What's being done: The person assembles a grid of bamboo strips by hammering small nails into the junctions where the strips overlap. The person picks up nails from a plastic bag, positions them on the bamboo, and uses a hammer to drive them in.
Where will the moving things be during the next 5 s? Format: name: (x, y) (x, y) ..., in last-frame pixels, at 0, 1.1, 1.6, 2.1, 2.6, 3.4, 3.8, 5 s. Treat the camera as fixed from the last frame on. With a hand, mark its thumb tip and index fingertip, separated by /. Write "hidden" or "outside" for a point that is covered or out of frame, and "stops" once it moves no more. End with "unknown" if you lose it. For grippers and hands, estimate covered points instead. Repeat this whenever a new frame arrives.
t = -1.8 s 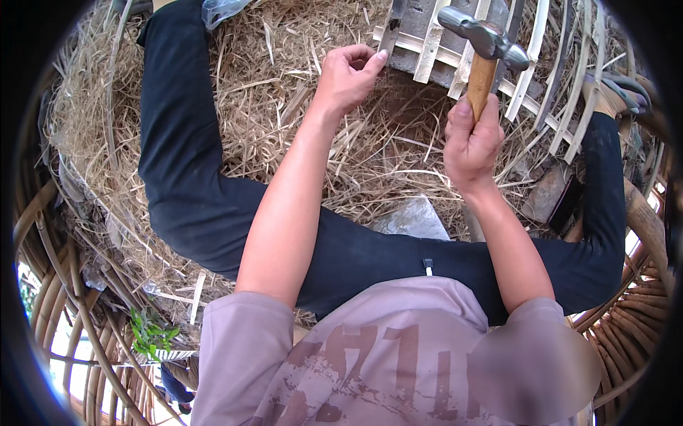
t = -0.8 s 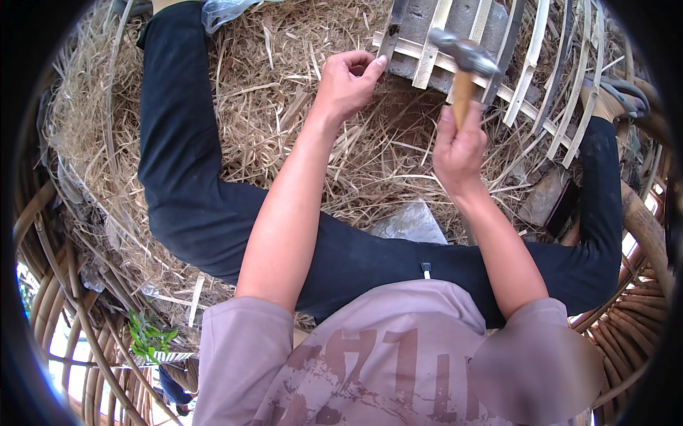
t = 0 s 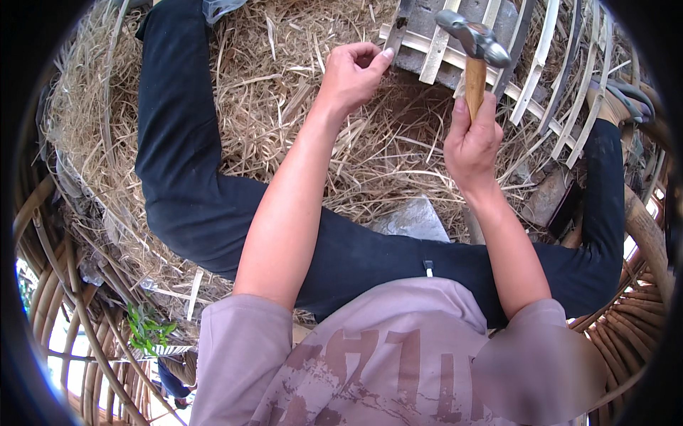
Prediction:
hammer with wooden handle: (475, 81) (446, 65) (455, 67) (569, 83) (655, 224) (654, 216) (654, 212) (664, 265)
left hand: (388, 54)/(382, 67) (391, 54)/(385, 65) (390, 54)/(386, 65) (391, 55)/(382, 66) (380, 47)/(373, 42) (377, 46)/(368, 36) (379, 45)/(369, 35) (295, 21)/(323, 50)
right hand: (446, 99)/(455, 100) (444, 90)/(455, 97) (443, 90)/(453, 95) (564, 97)/(549, 102) (661, 226)/(654, 207) (650, 226)/(645, 215) (651, 221)/(643, 209) unknown

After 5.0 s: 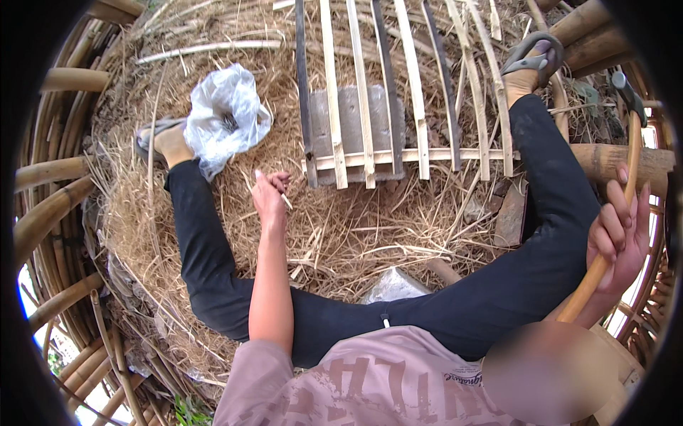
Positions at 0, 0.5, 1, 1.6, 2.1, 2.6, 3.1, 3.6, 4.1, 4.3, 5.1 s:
hammer with wooden handle: (630, 181) (604, 213) (403, 264) (280, 240) (271, 207) (283, 209) (244, 210) (407, 230) (417, 229) (419, 213) (415, 210)
left hand: (258, 169)/(282, 184) (253, 198)/(264, 206) (380, 311)/(392, 280) (302, 263)/(299, 266) (281, 235)/(271, 233) (284, 238)/(274, 231) (265, 233)/(261, 238) (410, 286)/(401, 269) (379, 193)/(374, 177) (395, 178)/(400, 151) (397, 156)/(396, 145)
right hand: (638, 186)/(621, 175) (615, 218)/(594, 215) (407, 267)/(395, 276) (382, 252)/(381, 235) (360, 174)/(372, 151) (369, 159)/(380, 137) (363, 157)/(375, 140) (401, 236)/(393, 238) (422, 210)/(414, 220) (421, 196)/(418, 207) (414, 201)/(408, 204)

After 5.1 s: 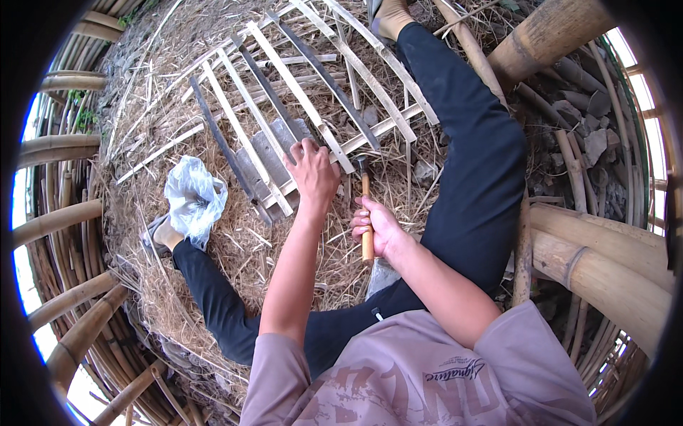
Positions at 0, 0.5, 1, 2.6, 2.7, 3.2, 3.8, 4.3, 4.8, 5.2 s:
hammer with wooden handle: (366, 202) (365, 205) (364, 207) (364, 215) (364, 214) (358, 223) (361, 219) (349, 235) (343, 239) (327, 252)
grid of bamboo strips: (293, 98) (293, 98) (293, 98) (293, 98) (293, 98) (292, 103) (284, 102) (278, 95) (271, 53) (243, 28)
left hand: (329, 165)/(323, 156) (325, 167)/(321, 156) (325, 165)/(325, 153) (321, 177)/(314, 159) (321, 179)/(314, 162) (317, 186)/(311, 166) (300, 175)/(297, 158) (266, 174)/(272, 156) (194, 116)/(201, 104) (162, 71)/(166, 44)
right hand: (361, 195)/(358, 200) (359, 195)/(355, 199) (357, 198)/(352, 198) (356, 204)/(359, 209) (355, 204)/(359, 210) (350, 208)/(349, 211) (353, 213)/(350, 212) (342, 228)/(341, 234) (335, 234)/(337, 242) (317, 244)/(320, 254)

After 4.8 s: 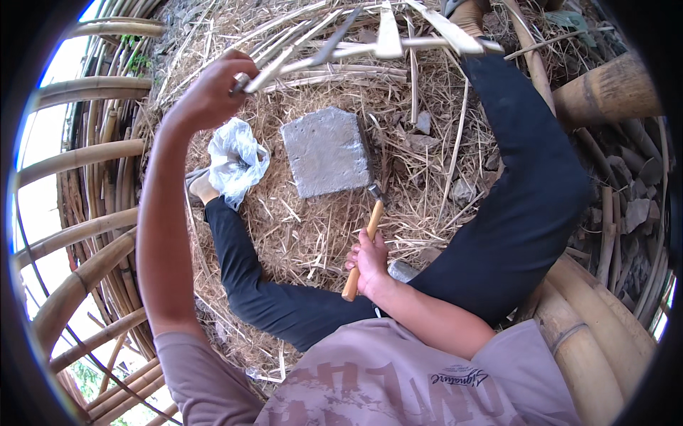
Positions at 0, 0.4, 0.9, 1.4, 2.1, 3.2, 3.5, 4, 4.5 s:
hammer with wooden handle: (369, 234) (349, 246) (338, 254) (392, 311) hidden (453, 64) (452, 58) (446, 56) (420, 32)
grid of bamboo strips: (336, 37) (311, 6) outside (310, 19) (296, 67) (337, 89) (335, 99) (330, 99) (304, 98)
left hand: (247, 90)/(256, 79) (219, 42)/(225, 14) (226, 24)/outside (222, 44)/(232, 43) (244, 115)/(264, 109) (279, 193)/(295, 140) (246, 126)/(238, 112) (237, 129)/(241, 139) (220, 150)/(220, 155)
right hand: (363, 228)/(362, 236) (342, 237)/(342, 246) (326, 245)/(326, 247) (381, 342)/(375, 291) unknown

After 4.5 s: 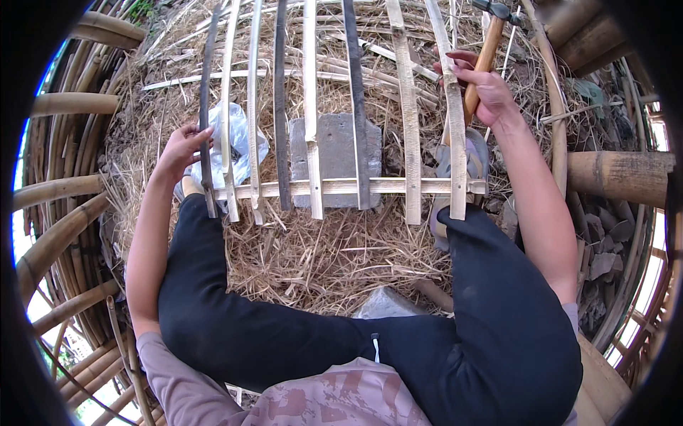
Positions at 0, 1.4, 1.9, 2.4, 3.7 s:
hammer with wooden handle: (480, 72) (462, 147) (477, 147) stops
grid of bamboo strips: (329, 96) (336, 157) stops
left hand: (209, 130)/(206, 135) (249, 192)/(242, 201) (225, 142)/(215, 164) (226, 137)/(218, 141) (227, 126)/(216, 136)
right hand: (452, 68)/(443, 56) (446, 161)/(435, 147) (462, 151)/(449, 133) (463, 149)/(450, 131) (462, 144)/(452, 129)

